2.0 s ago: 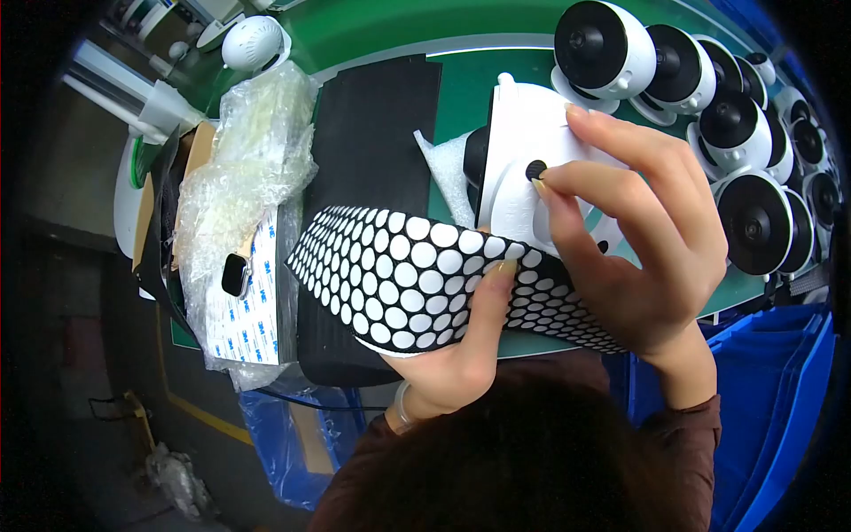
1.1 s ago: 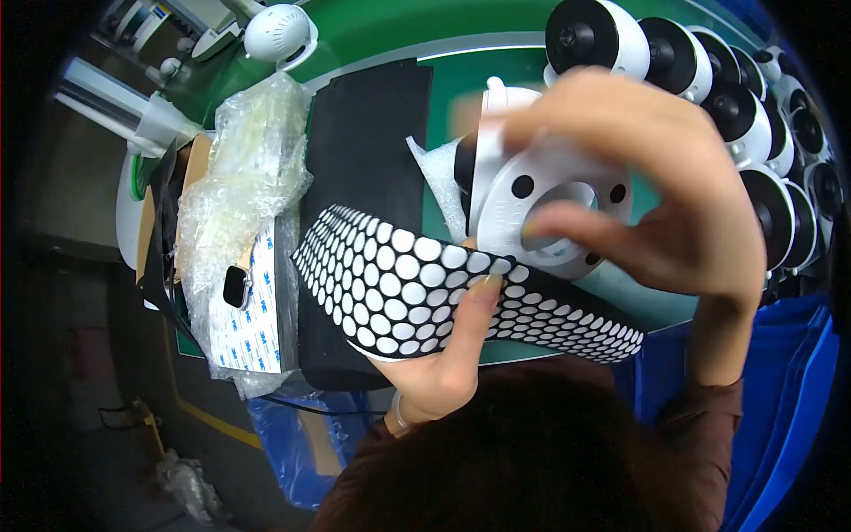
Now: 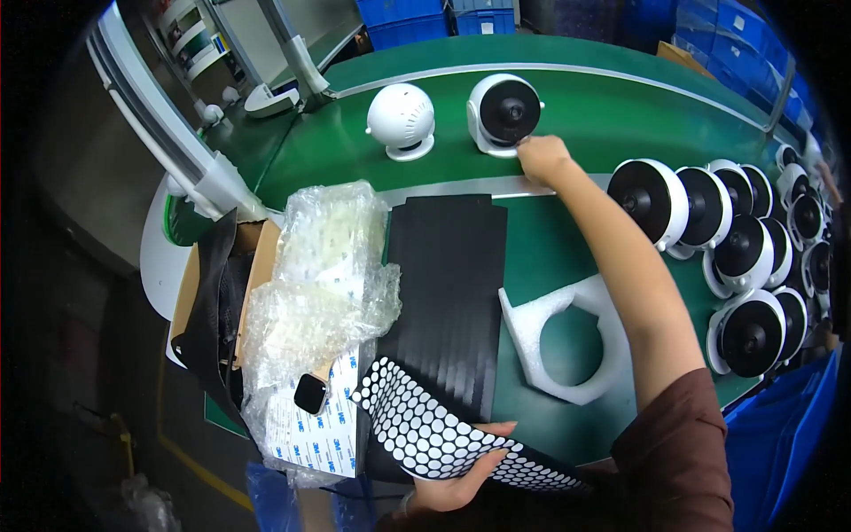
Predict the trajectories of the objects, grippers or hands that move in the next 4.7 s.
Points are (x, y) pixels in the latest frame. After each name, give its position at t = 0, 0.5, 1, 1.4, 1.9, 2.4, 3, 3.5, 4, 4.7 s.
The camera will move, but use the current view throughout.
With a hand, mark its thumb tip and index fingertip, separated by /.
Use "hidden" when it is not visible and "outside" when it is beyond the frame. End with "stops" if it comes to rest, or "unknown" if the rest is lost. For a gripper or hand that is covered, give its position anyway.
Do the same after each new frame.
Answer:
black sheet with white dots: (439, 442) (427, 447) (446, 429) (539, 412) (484, 484) (515, 479) (502, 479) (507, 473) (507, 478) (521, 449)
white round desk fan: (505, 114) (553, 112) (553, 112) (553, 112) (553, 112) (553, 112) (553, 112) hidden hidden hidden
white round desk fan: (402, 120) (426, 109) (587, 265) (583, 335) (596, 392) (596, 392) (596, 392) (596, 392) (596, 392) (611, 382)
small black rubber pad: hidden hidden hidden hidden hidden hidden hidden hidden (583, 444) (590, 413)
left hand: (495, 455)/(494, 425) (493, 456)/(497, 430) (493, 436)/(464, 388) (582, 422)/(574, 405) (508, 473)/(490, 446) (561, 470)/(550, 450) (556, 463)/(543, 445) (562, 457)/(538, 438) (560, 463)/(553, 446) (566, 456)/(558, 425)
right hand: (526, 159)/(525, 158) (415, 136)/(395, 83) (605, 186)/(569, 206) (600, 285)/(592, 258) (645, 395)/(644, 371) (594, 455)/(596, 450) (591, 453)/(599, 443) (599, 446)/(607, 449) (606, 443)/(609, 444) (615, 410)/(620, 406)

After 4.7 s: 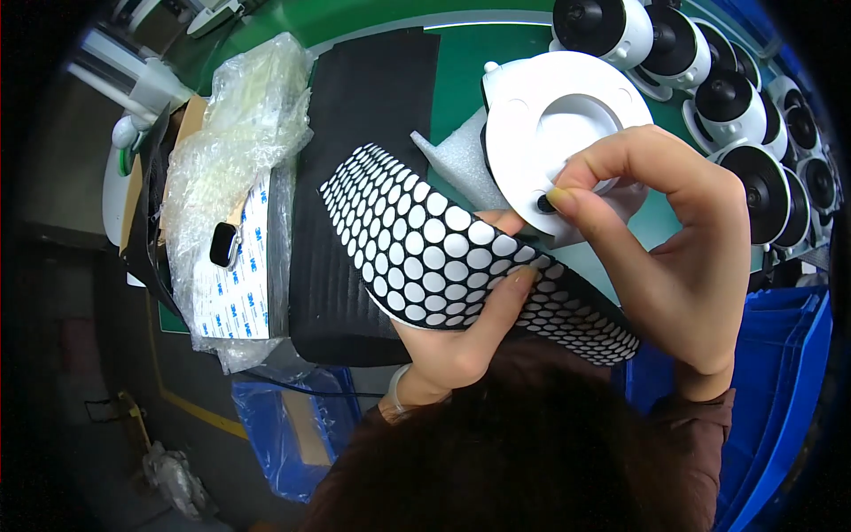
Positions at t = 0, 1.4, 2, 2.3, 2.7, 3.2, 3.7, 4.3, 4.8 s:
black sheet with white dots: (449, 266) (431, 310) (467, 304) (471, 297) (456, 293) (469, 285) (469, 279) stops
small black rubber pad: (545, 203) (518, 220) stops
small black rubber pad: hidden hidden hidden (571, 261) (600, 230) (634, 191) (632, 192) (630, 191) (630, 201)
left hand: (523, 285)/(497, 221) (505, 316)/(477, 268) (553, 293)/(512, 254) (548, 280)/(528, 247) (525, 271)/(482, 235) (537, 279)/(527, 240) (564, 287)/(547, 242) (559, 292)/(546, 246) (553, 290)/(528, 235)
right hand: (584, 201)/(590, 191) (581, 307)/(586, 284) (600, 286)/(611, 275) (603, 273)/(615, 259) (614, 292)/(624, 278) (651, 187)/(653, 185) (649, 184)/(649, 184) (642, 186)/(649, 186) (655, 189)/(657, 158)

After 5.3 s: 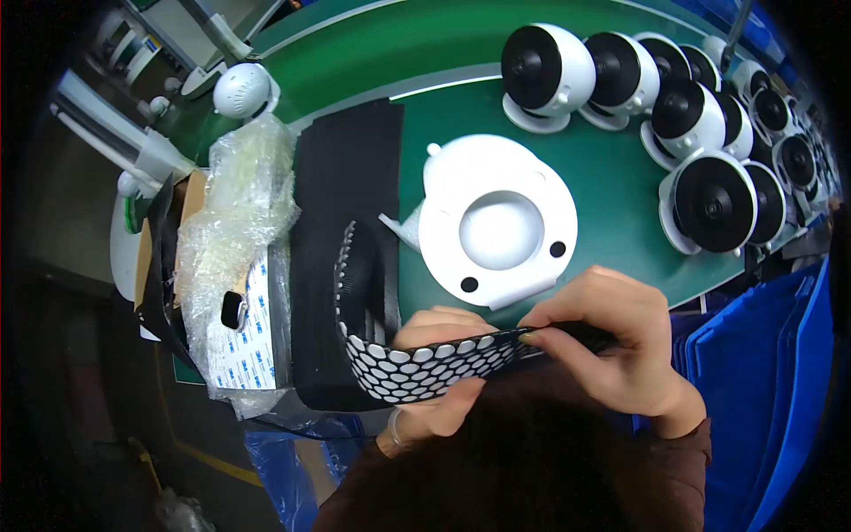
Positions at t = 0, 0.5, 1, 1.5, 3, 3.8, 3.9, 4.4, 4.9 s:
black sheet with white dots: (419, 368) (417, 368) (418, 366) (414, 354) (410, 351) (407, 339) (407, 339) (406, 331) (403, 326)
small black rubber pad: hidden hidden hidden hidden (553, 184) (544, 182) (544, 183) (547, 179) (536, 174)
left hand: (477, 371)/(458, 333) (490, 346)/(478, 321) (492, 341)/(462, 313) (483, 332)/(442, 300) (470, 330)/(431, 309) (479, 338)/(447, 301) (480, 339)/(448, 301) (471, 334)/(456, 290) (444, 322)/(412, 270)
right hand: (545, 338)/(543, 326) (545, 333)/(537, 321) (538, 324)/(542, 308) (538, 310)/(537, 301) (566, 174)/(566, 172) (555, 174)/(562, 171) (552, 175)/(561, 170) (561, 164)/(560, 151) (568, 193)/(561, 169)

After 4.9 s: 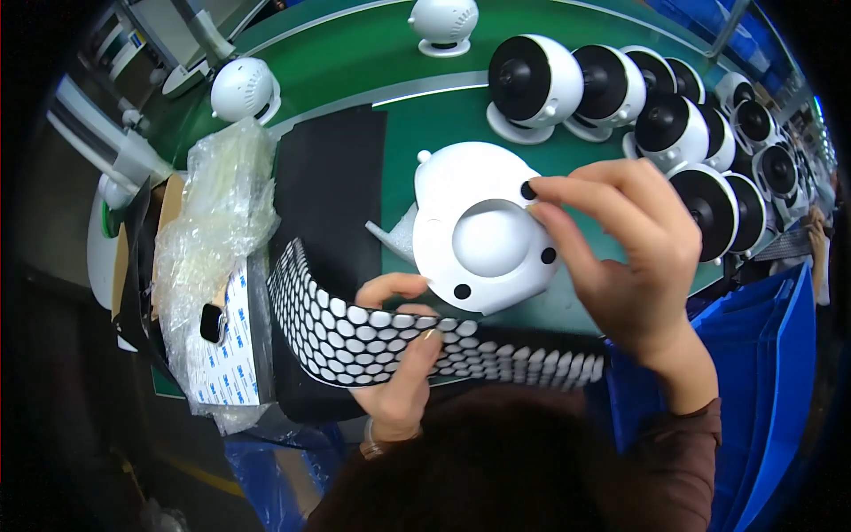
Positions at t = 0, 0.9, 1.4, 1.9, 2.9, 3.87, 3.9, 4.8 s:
black sheet with white dots: (392, 343) (413, 346) (398, 358) (402, 366) (398, 357) (386, 385) (386, 386) (366, 379)
white round desk fan: (485, 229) (478, 230) (470, 227) (477, 223) (475, 229) (474, 242) stops
small black rubber pad: (529, 190) (518, 205) (525, 209) (563, 202) (527, 203) stops
small black rubber pad: hidden hidden hidden hidden hidden (478, 342) (478, 341) (474, 298)
left hand: (434, 339)/(400, 286) (468, 341)/(437, 292) (482, 355)/(442, 300) (467, 359)/(476, 309) (483, 354)/(447, 298) (477, 362)/(454, 331) (479, 361)/(449, 331) (435, 354)/(374, 279)
right hand: (561, 210)/(557, 187) (536, 204)/(541, 194) (552, 213)/(561, 203) (579, 197)/(580, 194) (550, 173)/(537, 138) (517, 349)/(510, 335) (516, 349)/(510, 335) (506, 302)/(509, 294)

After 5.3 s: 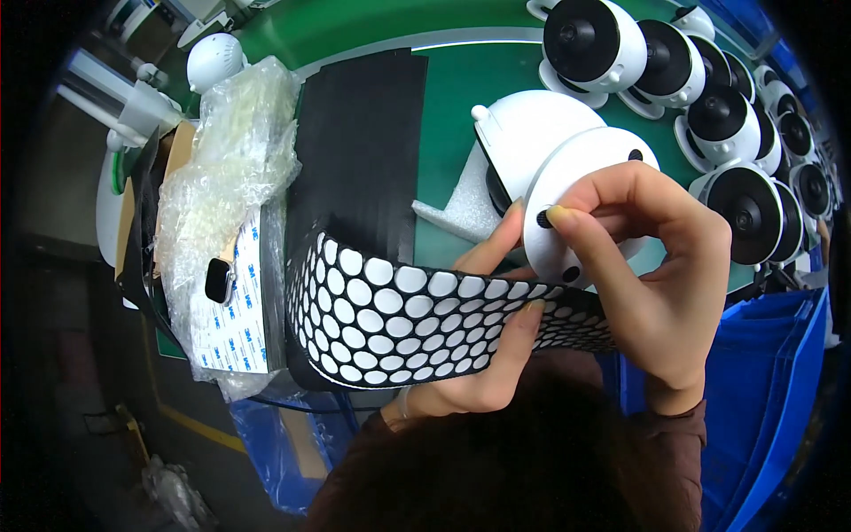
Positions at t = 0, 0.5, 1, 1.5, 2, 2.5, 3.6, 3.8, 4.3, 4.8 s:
black sheet with white dots: (425, 323) (423, 332) (393, 321) (312, 338) (317, 354) (316, 346) (422, 261) (416, 256) (409, 275) (452, 312)
white round desk fan: (565, 180) (554, 187) (537, 174) outside outside outside stops
white round desk fan: (215, 63) (215, 63) (215, 63) (215, 63) (215, 63) outside (580, 174) (611, 154) (568, 177) (557, 172)
small black rubber pad: (544, 219) (539, 228) (525, 217) hidden hidden hidden hidden hidden hidden hidden
left hand: (531, 318)/(510, 214) (528, 326)/(514, 214) (483, 314)/(460, 226) (341, 324)/(333, 291) (362, 341)/(361, 308) (368, 331)/(366, 299) (490, 279)/(428, 193) (478, 275)/(404, 194) (470, 279)/(447, 238) (520, 319)/(489, 269)
right hand: (559, 219)/(573, 211) (554, 228)/(571, 225) (581, 221)/(542, 171) outside (478, 25)/(469, 23) (307, 38)/outside (618, 183)/(604, 101) (610, 128)/(585, 78) (567, 150)/(529, 100) (576, 317)/(574, 287)

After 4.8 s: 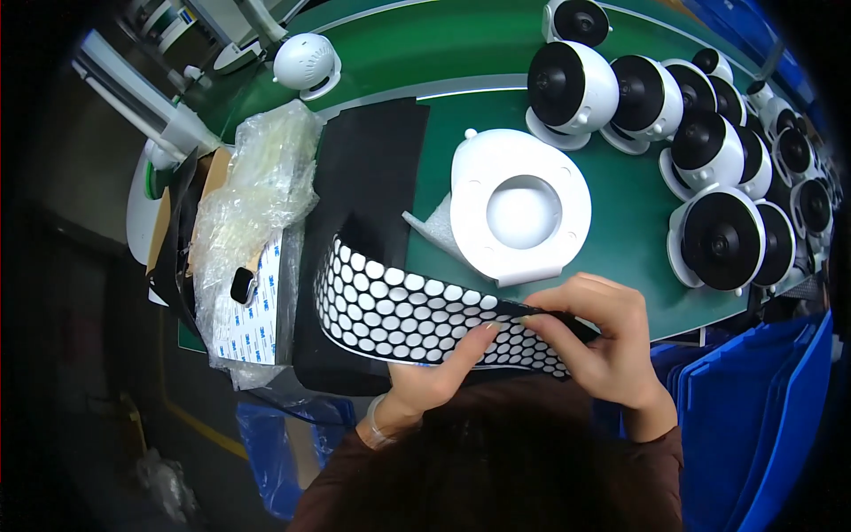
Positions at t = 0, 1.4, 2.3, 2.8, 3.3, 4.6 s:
black sheet with white dots: (425, 319) (420, 332) (400, 293) (399, 293) (395, 288) (393, 309)
small black rubber pad: hidden (509, 300) (494, 256) stops
left hand: (485, 331)/(458, 286) (498, 332)/(443, 282) (483, 300)/(463, 265) (481, 296)/(460, 262) (476, 296)/(456, 255) (461, 302)/(448, 273)
right hand: (536, 333)/(532, 305) (541, 303)/(544, 291) (526, 256)/(530, 251) (525, 258)/(530, 253) (525, 253)/(528, 250) (547, 238)/(536, 222)

